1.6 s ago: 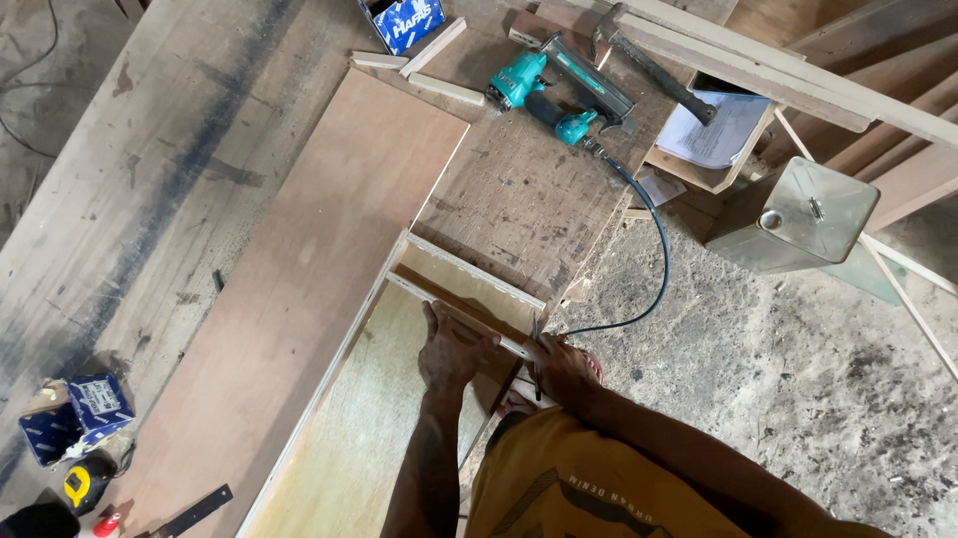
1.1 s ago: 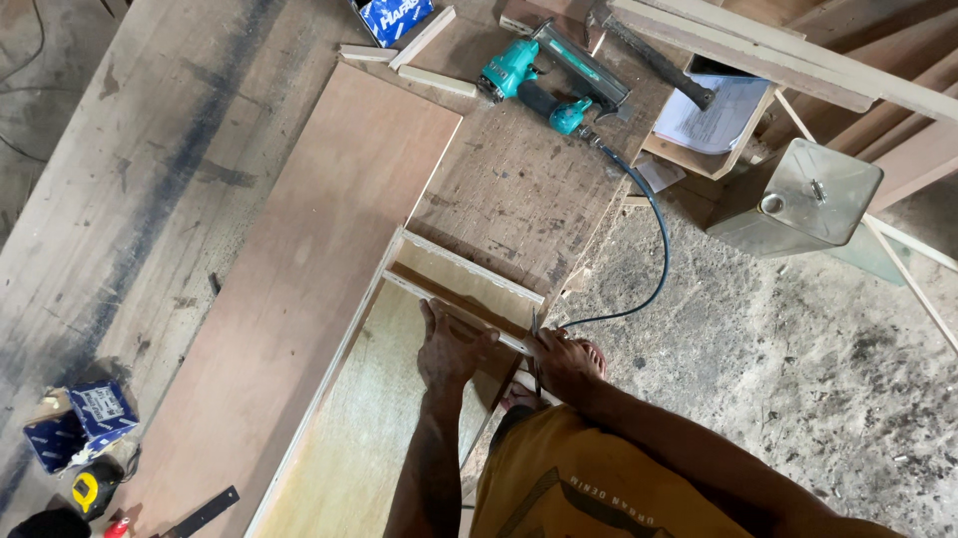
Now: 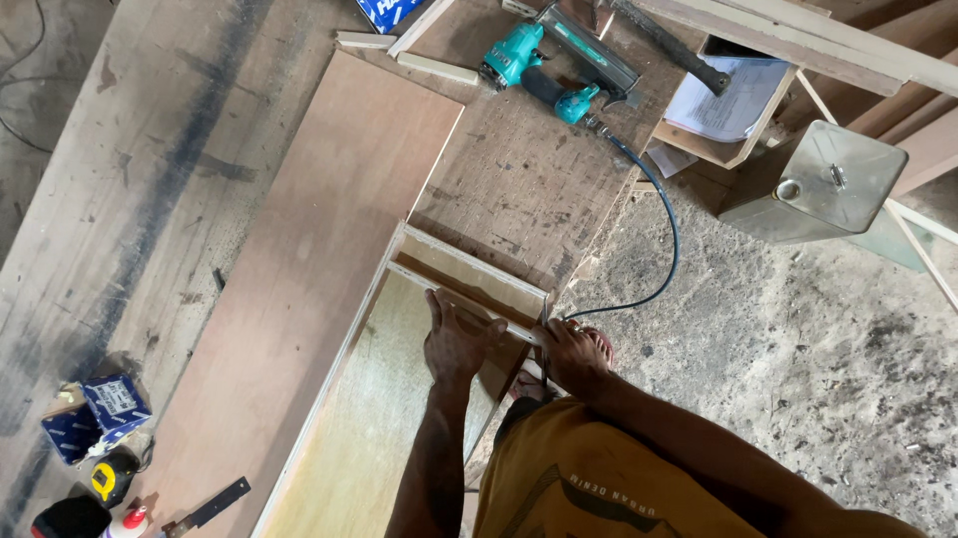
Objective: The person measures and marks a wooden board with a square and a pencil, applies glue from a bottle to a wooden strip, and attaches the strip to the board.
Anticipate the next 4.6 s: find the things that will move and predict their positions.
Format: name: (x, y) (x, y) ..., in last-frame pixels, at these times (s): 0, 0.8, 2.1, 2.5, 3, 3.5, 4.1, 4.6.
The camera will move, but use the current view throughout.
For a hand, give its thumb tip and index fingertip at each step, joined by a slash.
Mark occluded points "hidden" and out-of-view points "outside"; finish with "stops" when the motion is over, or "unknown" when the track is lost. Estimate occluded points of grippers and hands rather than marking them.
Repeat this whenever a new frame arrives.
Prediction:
dark pencil: (543, 338) (542, 326) (543, 327) (542, 323) (543, 326) (545, 332) (511, 367) (510, 362)
right hand: (543, 345)/(535, 335) (536, 345)/(535, 337) (551, 340)/(533, 332) (546, 340)/(534, 334) (538, 343)/(537, 335) (536, 354)/(528, 335) (508, 375)/(499, 357) (506, 374)/(499, 350)

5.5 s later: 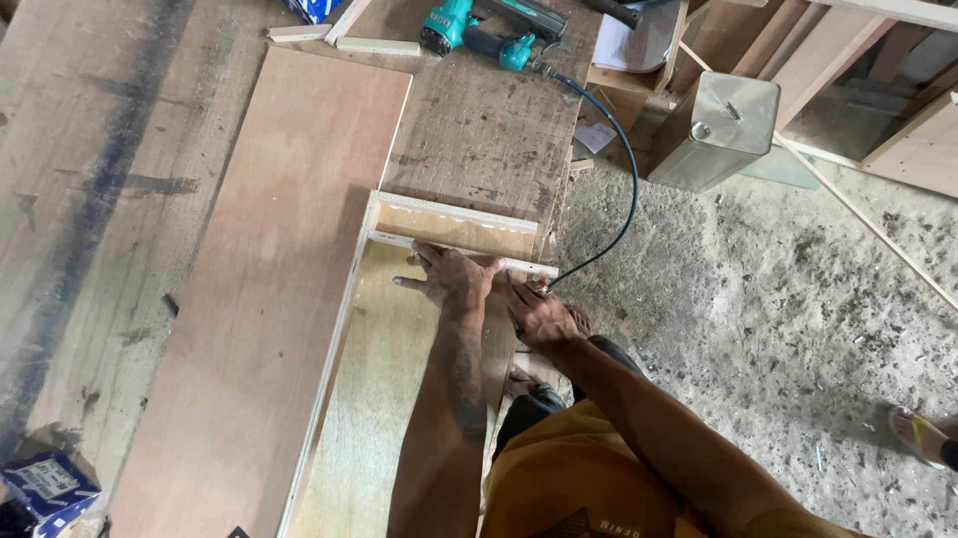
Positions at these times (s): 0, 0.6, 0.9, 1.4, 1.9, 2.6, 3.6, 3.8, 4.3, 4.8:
thin wooden strip: (464, 254) (464, 255) (464, 255) (463, 256) (463, 254) (477, 277) (390, 513) stops
dark pencil: (513, 294) (513, 296) (512, 295) (511, 297) (510, 296) (577, 274) (464, 416) (451, 454) outside outside
left hand: (505, 259)/(429, 242) (507, 258)/(429, 242) (506, 259)/(429, 242) (504, 259)/(429, 244) (505, 258)/(430, 243) (490, 282)/(480, 251) outside outside outside outside
right hand: (509, 310)/(501, 286) (509, 309)/(501, 286) (509, 310)/(499, 284) (511, 309)/(501, 287) (515, 312)/(504, 295) (554, 278)/(545, 266) (456, 433)/(437, 418) (440, 467)/(419, 444) outside/(403, 531) outside

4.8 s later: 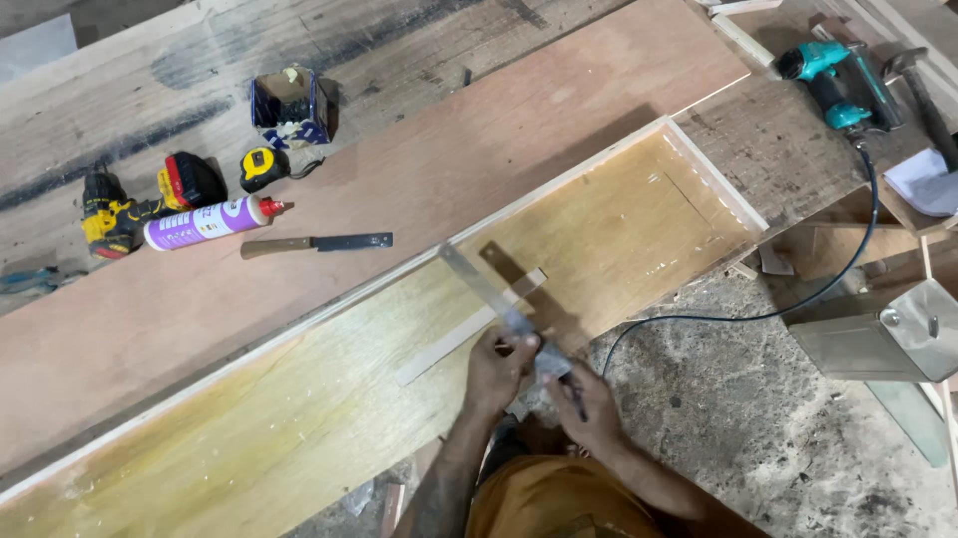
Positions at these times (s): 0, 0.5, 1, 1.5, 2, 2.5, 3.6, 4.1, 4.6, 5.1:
thin wooden strip: (472, 326) (487, 339) (489, 356) (499, 369) (502, 369) (498, 371) (503, 371) stops
metal try square: (512, 317) (640, 364) (577, 363) (533, 335) (530, 327) (526, 330) (525, 326) stops
dark pencil: (575, 398) (696, 449) (619, 416) (561, 384) (557, 380) (553, 378) (572, 376) (576, 349) stops
left hand: (533, 338)/(527, 342) (518, 333)/(505, 327) (519, 361)/(513, 338) (521, 366)/(519, 350) (532, 393)/(528, 337) (536, 411)/(524, 350) (534, 393)/(530, 350) stops
right hand: (546, 385)/(540, 364) (656, 422)/(650, 406) (585, 402)/(585, 405) (531, 372)/(535, 386) (527, 368)/(529, 379) (525, 371)/(529, 382) (571, 371)/(569, 376) (559, 352)/(552, 335) (564, 355)/(553, 348) (564, 355)/(555, 347)

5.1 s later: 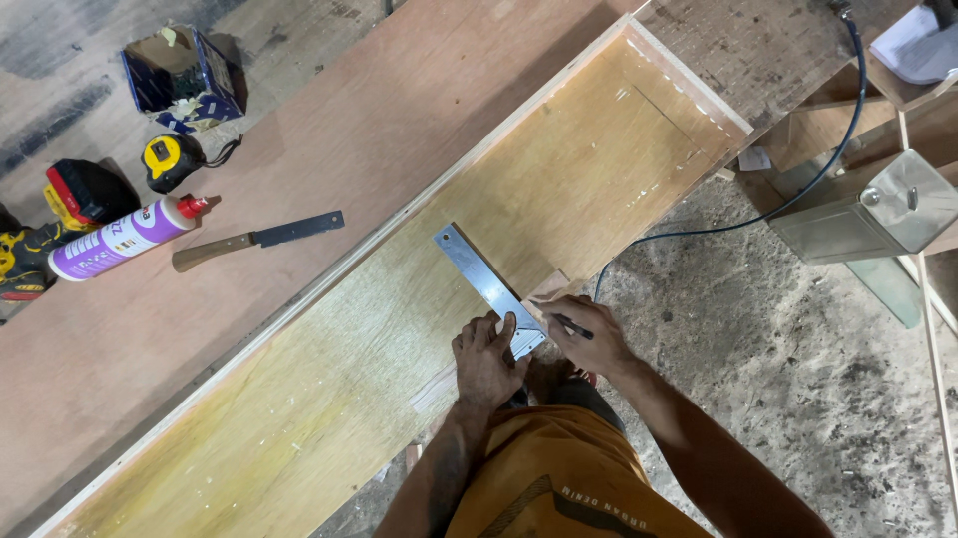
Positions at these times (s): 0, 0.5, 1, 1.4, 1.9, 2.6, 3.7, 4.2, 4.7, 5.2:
thin wooden strip: (489, 341) (491, 340) (489, 341) (474, 358) (430, 334) (418, 336) (418, 336) (440, 345) stops
metal try square: (500, 294) (503, 295) (505, 299) (524, 263) (481, 219) (472, 216) (478, 210) stops
dark pencil: (561, 318) (583, 315) (562, 336) (597, 282) (529, 200) (504, 234) (479, 202) stops
small wooden-handled saw: (257, 238) (257, 238) (257, 238) (257, 238) (257, 238) (257, 238) (451, 289) (519, 350) (528, 372) (527, 377)
left hand: (529, 358)/(512, 315) (530, 357)/(513, 316) (526, 371)/(495, 320) (467, 373)/(464, 341) (401, 370)/(401, 337) (293, 259)/(280, 227) (456, 306)/(447, 306) (476, 327)/(469, 311) (472, 312)/(463, 318) (472, 313)/(464, 316)
right hand: (547, 319)/(536, 313) (562, 315)/(551, 309) (545, 336)/(546, 324) (568, 280)/(576, 270) (525, 193)/(517, 194) (512, 233)/(492, 214) (469, 346)/(468, 305) (539, 403)/(539, 349) (552, 417)/(537, 370) (550, 422)/(534, 377)

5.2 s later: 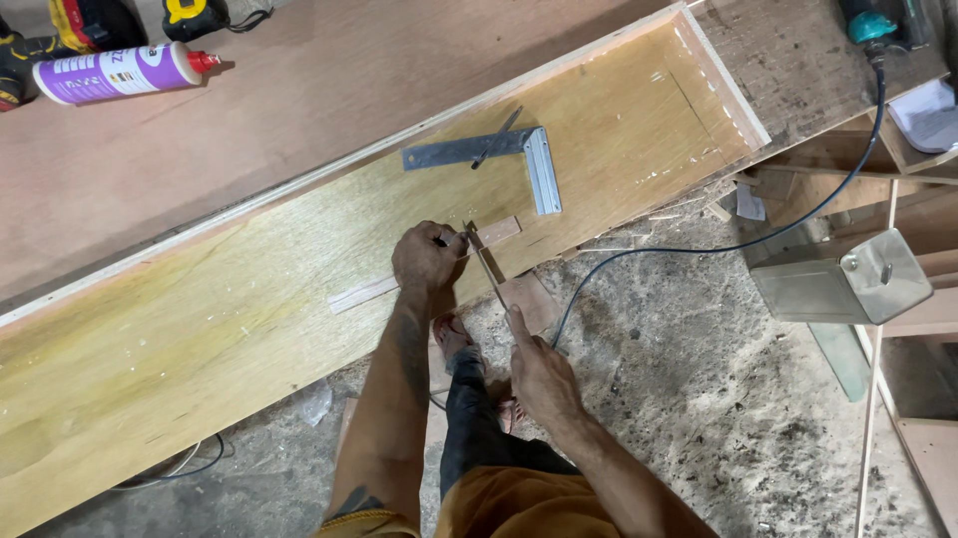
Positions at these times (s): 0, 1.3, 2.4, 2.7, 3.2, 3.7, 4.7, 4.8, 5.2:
small wooden-handled saw: (504, 306) (503, 305) (502, 296) (494, 274) (506, 304) (489, 275) (506, 304) (483, 269) (483, 268)
right hand: (515, 356)/(511, 309) (517, 358)/(515, 308) (511, 346)/(511, 301) (500, 331)/(504, 284) (519, 371)/(521, 322) (505, 343)/(499, 293) (516, 360)/(513, 312) (501, 331)/(500, 281) (502, 330)/(498, 277)

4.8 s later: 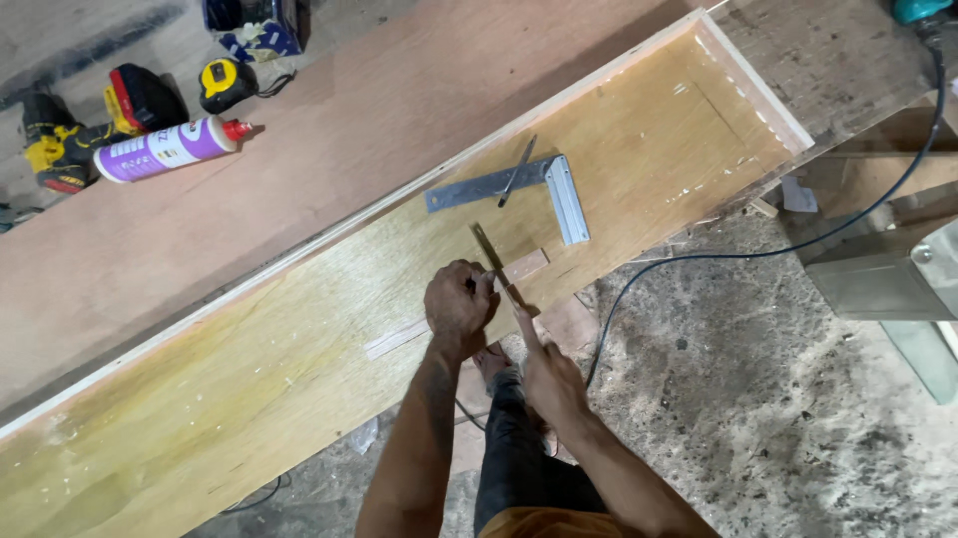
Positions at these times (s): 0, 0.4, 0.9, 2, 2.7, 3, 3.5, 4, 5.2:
small wooden-handled saw: (513, 303) (513, 302) (516, 278) (529, 317) (543, 344) (516, 303) (546, 355) (559, 360) (534, 325)
right hand: (536, 364)/(531, 314) (538, 363)/(529, 310) (528, 346)/(522, 296) (550, 376)/(539, 327) (560, 395)/(551, 348) (536, 362)/(527, 311) (552, 399)/(551, 345) (573, 424)/(578, 374) (552, 392)/(545, 337)

